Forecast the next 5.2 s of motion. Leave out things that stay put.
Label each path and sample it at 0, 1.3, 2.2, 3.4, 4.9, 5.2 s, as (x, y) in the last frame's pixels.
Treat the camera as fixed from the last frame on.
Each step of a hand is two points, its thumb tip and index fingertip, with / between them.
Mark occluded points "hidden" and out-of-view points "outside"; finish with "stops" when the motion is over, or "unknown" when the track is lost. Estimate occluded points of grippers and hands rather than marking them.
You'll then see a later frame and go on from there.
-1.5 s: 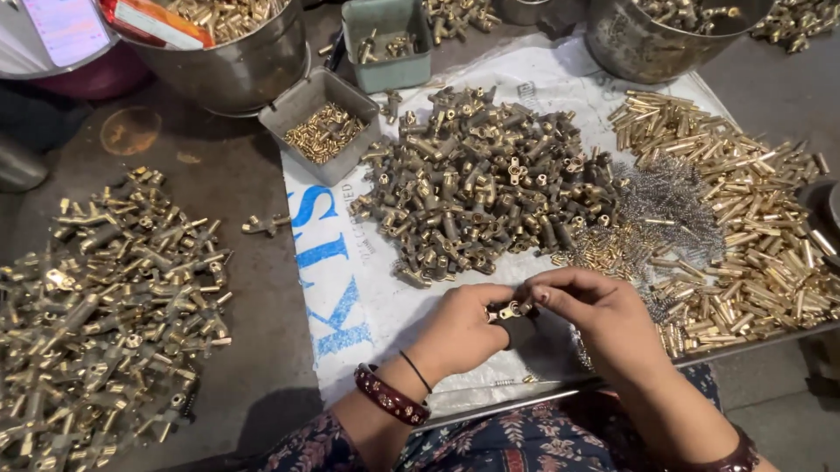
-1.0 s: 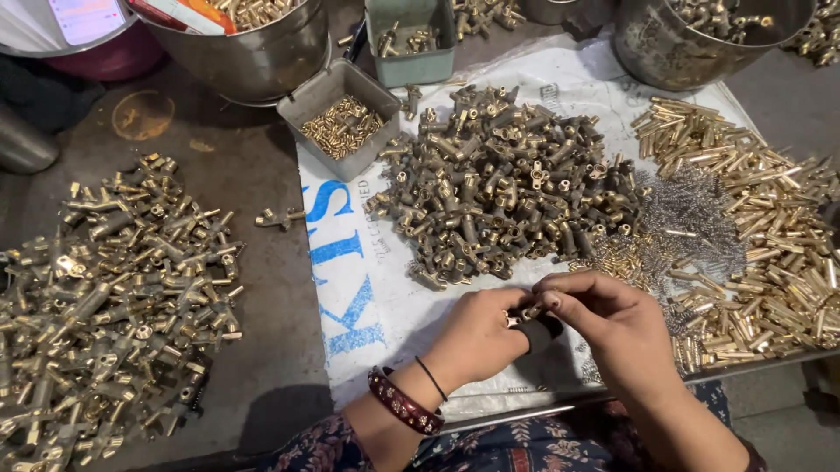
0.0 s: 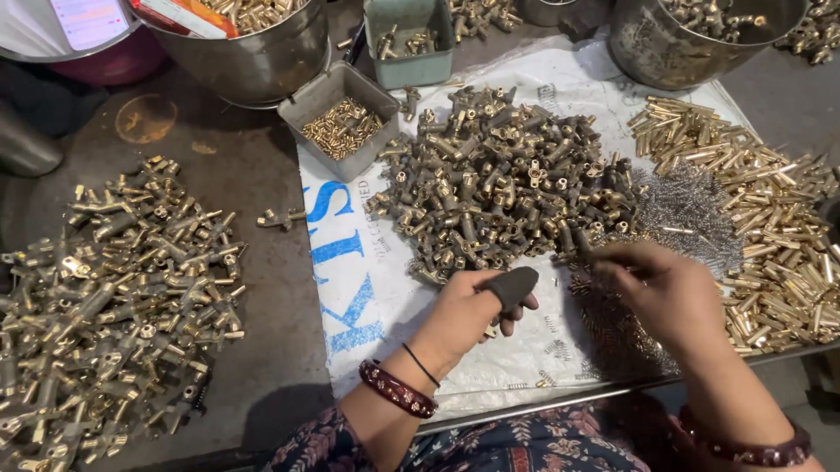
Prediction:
brass valve body: (496, 319) (510, 314) (518, 300) (513, 302) (518, 312) (525, 319)
left hand: (521, 286)/(532, 303) (529, 309)/(534, 312) (521, 323)/(530, 287) (525, 323)/(541, 304) (527, 329)/(534, 309) (540, 338)/(545, 317)
right hand: (601, 273)/(596, 257) (577, 238)/(587, 220) (559, 313)/(563, 293) (683, 288)/(690, 271) (549, 319)/(554, 308) (552, 313)/(555, 303)

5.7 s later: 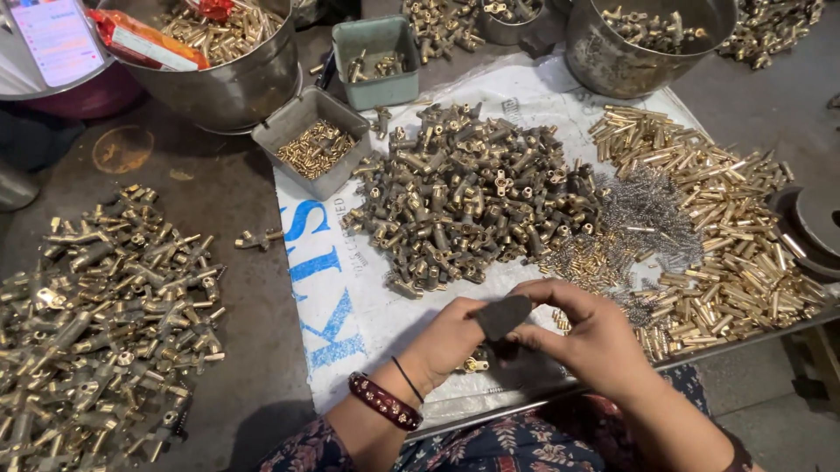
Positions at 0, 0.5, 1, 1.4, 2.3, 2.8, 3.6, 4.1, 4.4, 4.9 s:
brass valve body: (483, 354) (483, 340) (476, 328) (479, 332) hidden hidden hidden hidden hidden hidden
brass valve body: hidden hidden hidden hidden hidden hidden (484, 362) (528, 340) (529, 345) (535, 331)
left hand: (512, 316)/(526, 328) (504, 298)/(517, 319) (488, 276)/(506, 307) (482, 278)/(505, 303) (275, 307)/(261, 274) (410, 280)/(410, 234) (494, 370)/(505, 351) (528, 343)/(539, 327) (519, 347)/(532, 333) (551, 343)/(554, 324)
right hand: (520, 334)/(519, 300) (561, 285)/(554, 269) (548, 289)/(555, 283) (542, 305)/(538, 288) (636, 292)/(633, 285) (584, 214)/(577, 192) (558, 282)/(555, 270) (543, 325)/(543, 309) (546, 329)/(553, 319) (564, 324)/(561, 315)

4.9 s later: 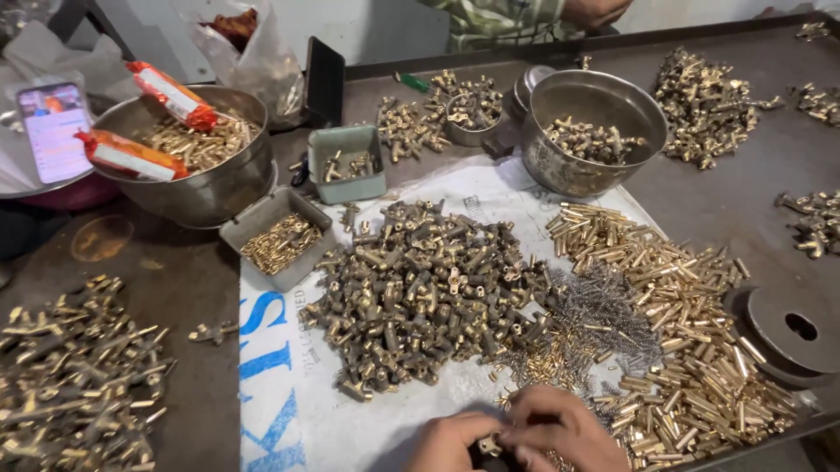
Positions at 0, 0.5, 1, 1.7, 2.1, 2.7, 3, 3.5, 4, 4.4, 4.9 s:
brass valve body: (490, 448) (471, 417) (489, 432) (467, 433) (455, 434) (444, 412) (455, 413) (462, 428) (465, 419) (470, 417) (466, 401)
left hand: (507, 462)/(511, 438) (483, 440)/(498, 418) (483, 463)/(495, 433) (481, 414)/(491, 425) (465, 391)/(480, 425) (439, 366)/(457, 405) (443, 373)/(464, 399) (461, 396)/(480, 418) (479, 420)/(496, 414) (464, 381)/(483, 391) (483, 421)/(480, 386)
right hand: (518, 441)/(515, 431) (627, 375)/(617, 351) (524, 422)/(509, 410) (524, 383)/(515, 366) (503, 388)/(493, 371) (487, 395)/(491, 381) (466, 421)/(468, 402) (482, 428)/(486, 411) (541, 337)/(552, 316) (504, 401)/(509, 375) (508, 384)/(512, 364)

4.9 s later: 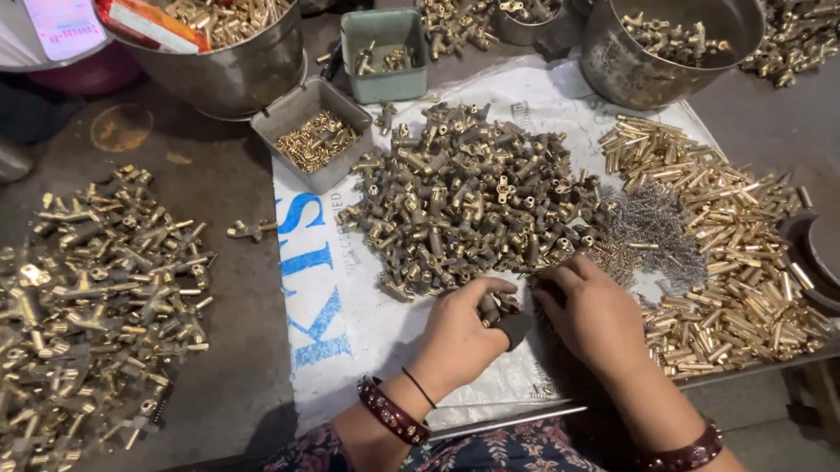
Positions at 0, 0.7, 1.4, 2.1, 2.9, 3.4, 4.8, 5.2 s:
brass valve body: (497, 307) (503, 323) (497, 308) (505, 317) (503, 324) (509, 322) (503, 353) (481, 323)
left hand: (513, 327)/(513, 294) (517, 345)/(515, 325) (509, 332)/(522, 303) (515, 340)/(522, 327) (508, 346)/(525, 330) (506, 348)/(521, 328) (516, 323)/(527, 335) (476, 273)/(502, 315)
right hand: (538, 295)/(543, 277) (576, 324)/(564, 304) (597, 297)/(592, 268) (648, 275)/(645, 256) (642, 270)/(654, 262) (560, 319)/(547, 300) (537, 338)/(531, 306) (519, 300)/(517, 287)

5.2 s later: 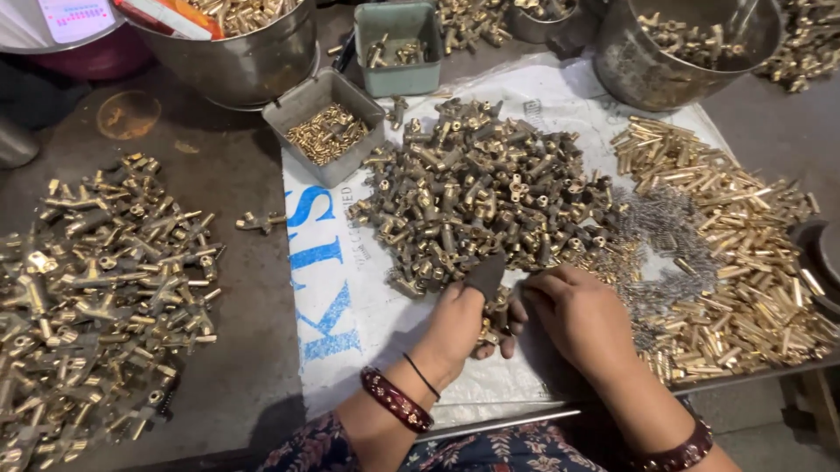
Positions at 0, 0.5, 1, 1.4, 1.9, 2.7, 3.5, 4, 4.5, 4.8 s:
brass valve body: (495, 320) (495, 323) (504, 335) (504, 343) (503, 306) (516, 320) (508, 308) (506, 308) (509, 315) (509, 316)
left hand: (490, 269)/(516, 312) (490, 283)/(510, 305) (512, 290)/(525, 322) (529, 308)/(538, 329) (526, 316)/(532, 310) (517, 344)/(533, 321) (522, 326)/(532, 305) (515, 326)/(522, 312) (522, 331)/(529, 314) (518, 334)/(530, 319)
right hand: (532, 297)/(529, 285) (529, 319)/(528, 301) (536, 326)/(543, 315) (598, 242)/(606, 233) (571, 285)/(567, 269) (567, 290)/(572, 272) (674, 275)/(679, 266) (708, 274)/(715, 267) (679, 265)/(695, 255) (683, 278)/(692, 265)

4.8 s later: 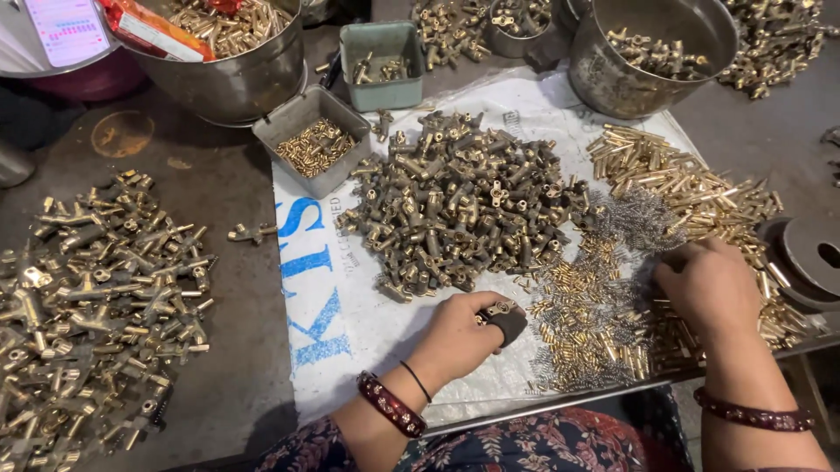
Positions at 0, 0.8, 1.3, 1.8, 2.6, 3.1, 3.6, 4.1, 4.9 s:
brass valve body: (497, 311) (504, 319) (507, 316) (509, 321) (507, 352) (502, 333) (483, 312) stops
left hand: (507, 328)/(518, 313) (518, 336)/(523, 315) (517, 333)/(523, 316) (524, 335)/(519, 324) (525, 325)/(530, 347) (521, 322)/(527, 334) (496, 298)/(513, 299) (488, 273)/(505, 291) (490, 279)/(505, 290)
right hand: (664, 270)/(671, 258) (547, 305)/(538, 288) (569, 300)/(558, 278) (537, 309)/(532, 294) (542, 337)/(532, 317) (552, 317)/(547, 285) (549, 292)/(545, 278) (526, 294)/(524, 279) (521, 277)/(524, 258)

